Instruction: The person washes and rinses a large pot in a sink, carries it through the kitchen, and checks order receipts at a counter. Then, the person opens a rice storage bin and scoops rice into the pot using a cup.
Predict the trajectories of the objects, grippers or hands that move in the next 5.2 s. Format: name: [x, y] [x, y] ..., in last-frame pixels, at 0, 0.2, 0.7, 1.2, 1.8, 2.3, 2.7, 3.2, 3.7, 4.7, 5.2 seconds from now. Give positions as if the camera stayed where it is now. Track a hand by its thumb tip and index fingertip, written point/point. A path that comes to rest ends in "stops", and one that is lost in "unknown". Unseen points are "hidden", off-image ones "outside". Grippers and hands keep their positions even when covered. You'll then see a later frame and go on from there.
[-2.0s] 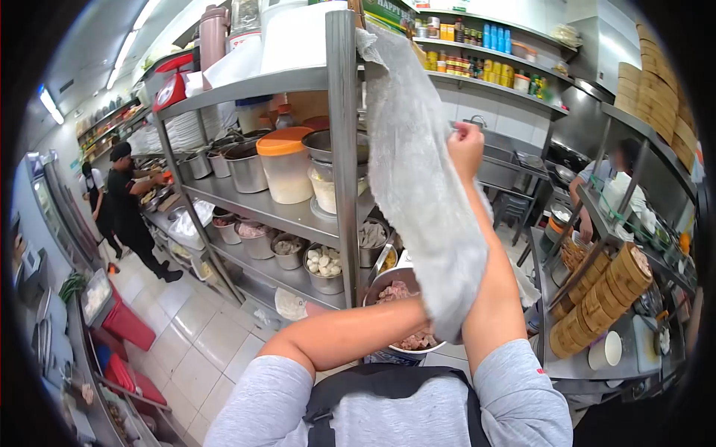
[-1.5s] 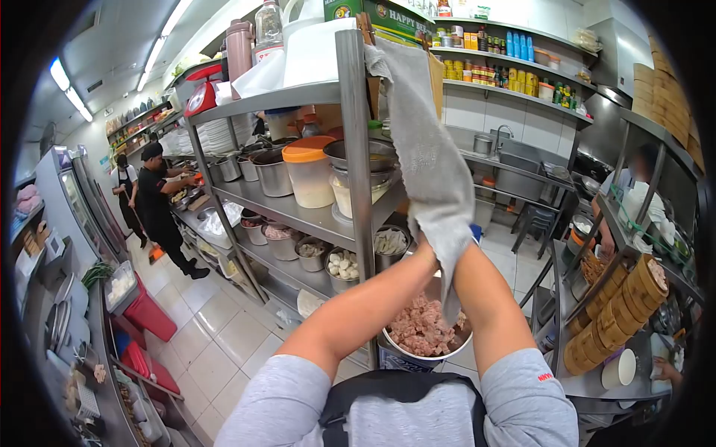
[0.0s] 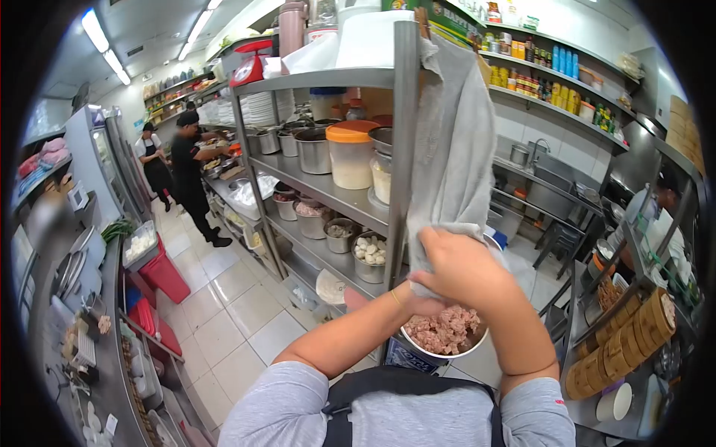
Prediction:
grey cloth towel: [453, 168] [438, 179] [365, 218] hidden hidden hidden hidden hidden hidden hidden hidden
bunch of paper order receipts: hidden hidden hidden hidden hidden hidden hidden [77, 401] [70, 394] [77, 361] [64, 356]
single paper order receipt: hidden hidden hidden hidden hidden hidden hidden hidden [68, 368] [69, 342] [72, 322]
left hand: [449, 248]/[468, 250] [434, 266]/[452, 263] [327, 258]/[346, 257] unknown
right hand: [426, 270]/[444, 251] [435, 312]/[442, 297] [332, 288]/[326, 290] [280, 365]/[280, 356] unknown

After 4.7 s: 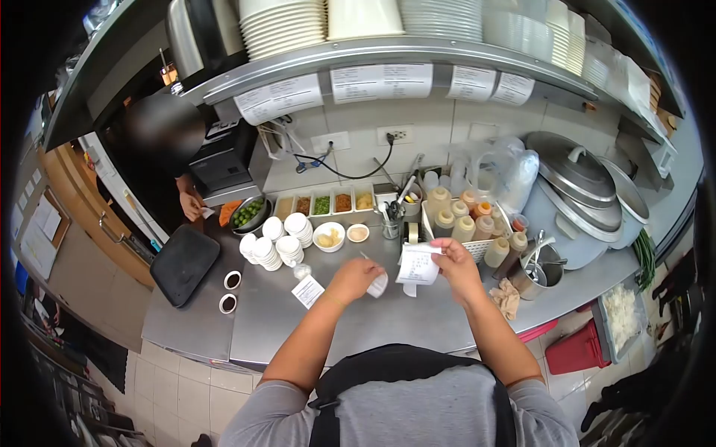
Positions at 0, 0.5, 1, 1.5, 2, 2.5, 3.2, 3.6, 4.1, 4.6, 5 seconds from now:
bunch of paper order receipts: [377, 283] [378, 245] [355, 280] [311, 296] [281, 307] [305, 296] [383, 295] [386, 294] [422, 298] [514, 372] outside
single paper order receipt: [418, 265] [463, 286] [534, 123] [533, 96] [533, 96] [533, 96] [533, 96] [533, 96] [533, 96] hidden hidden
single paper order receipt: hidden hidden [194, 140] [194, 140] [192, 218] [281, 216] [557, 113] [556, 103] [556, 103] [556, 103] hidden
left hand: [384, 271]/[381, 255] [380, 242]/[384, 237] [359, 278]/[360, 277] [316, 296]/[321, 294] [285, 307]/[291, 304] [309, 297]/[315, 295] [386, 297]/[386, 294] [387, 295]/[386, 295] [418, 320]/[419, 316] [500, 371]/[515, 367] outside
right hand: [433, 259]/[431, 245] [470, 265]/[462, 258] [544, 112]/[540, 102] [314, 159]/[305, 144] [198, 210]/[201, 208] [299, 219]/[294, 208] [568, 119]/[567, 113] [567, 111]/[575, 106] [417, 308]/[426, 301] [549, 418]/[564, 410] outside

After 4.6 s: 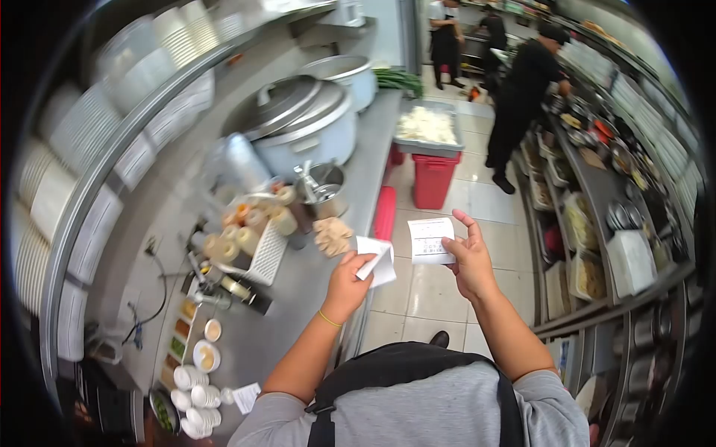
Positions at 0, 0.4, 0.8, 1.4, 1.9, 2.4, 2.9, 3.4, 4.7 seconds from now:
bunch of paper order receipts: [376, 260] [524, 220] [589, 224] [606, 173] [623, 161] [670, 212] hidden hidden hidden
single paper order receipt: [432, 241] [566, 198] [646, 167] [687, 148] hidden hidden hidden hidden hidden
left hand: [372, 272]/[375, 257] [512, 224]/[527, 208] [583, 220]/[585, 210] [606, 171]/[606, 170] [620, 158]/[622, 160] [665, 204]/[664, 211] unknown
right hand: [445, 240]/[448, 221] [533, 222]/[524, 228] [591, 229]/[589, 230] unknown

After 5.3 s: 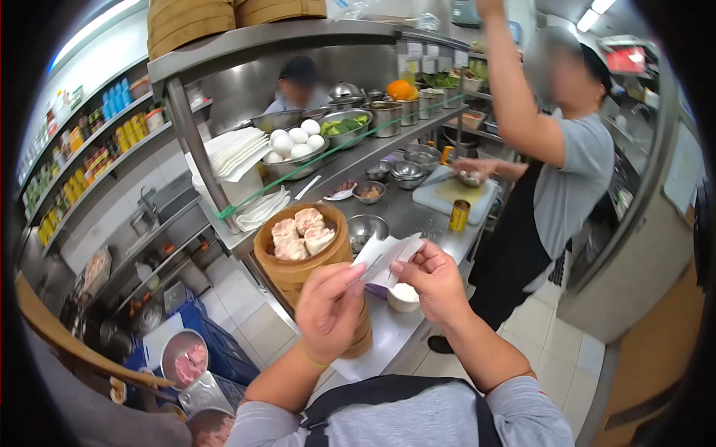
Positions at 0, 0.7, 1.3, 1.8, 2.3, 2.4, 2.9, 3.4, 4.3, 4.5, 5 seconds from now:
bunch of paper order receipts: [387, 257] [411, 49] hidden hidden hidden hidden hidden hidden hidden hidden hidden
left hand: [358, 288]/[358, 267] [371, 361]/[372, 340] unknown
right hand: [399, 263]/[401, 244] [409, 56]/[411, 55] [435, 141]/[418, 121] outside outside outside unknown

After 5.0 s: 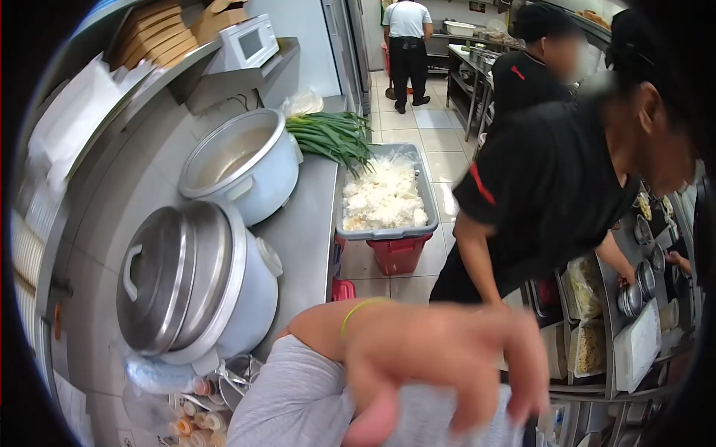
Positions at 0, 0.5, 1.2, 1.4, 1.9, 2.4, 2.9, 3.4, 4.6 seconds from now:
bunch of green onions: [329, 136] [329, 136] [320, 120] stops
large metal rice cooker pot: [232, 153] [232, 153] [232, 153] [232, 153] [232, 153] [232, 153] [238, 143] [228, 147] [338, 65]
left hand: [370, 426]/[472, 405] [340, 145]/[342, 154] [322, 113]/[328, 111] [312, 114]/[317, 112] [342, 96]/[334, 92] [233, 149]/[215, 152] [220, 158]/[221, 166] [197, 160]/[199, 162] [357, 24]/[342, 32]
right hand: [505, 348]/[507, 345] [488, 349]/[490, 350] [474, 328]/[477, 330] [474, 346]/[475, 351] [478, 290]/[480, 294] [504, 287]/[505, 293] [499, 275]/[501, 279] [503, 278]/[506, 283] [542, 251]/[543, 255]

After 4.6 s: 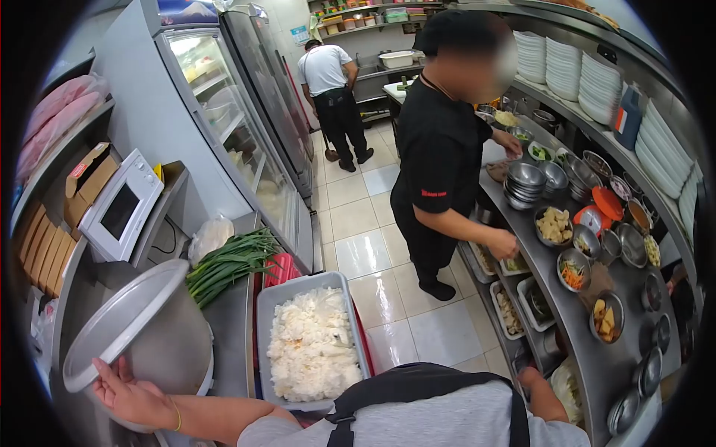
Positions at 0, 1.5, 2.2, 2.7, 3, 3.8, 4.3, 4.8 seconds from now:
large metal rice cooker pot: [140, 341] [313, 159] [326, 129] [349, 119] [354, 114] [372, 111] stops
left hand: [95, 361]/[98, 363] [288, 128]/[287, 131] [319, 104]/[317, 106] [342, 101]/[341, 102] [355, 100]/[353, 100] [371, 101]/[369, 102] stops
right hand: [514, 379]/[518, 378] [451, 246]/[452, 250] [396, 205]/[398, 208] [394, 173]/[397, 176] [386, 154]/[389, 157] [388, 91]/[389, 92] [396, 91]/[398, 88] [397, 94]/[400, 92]

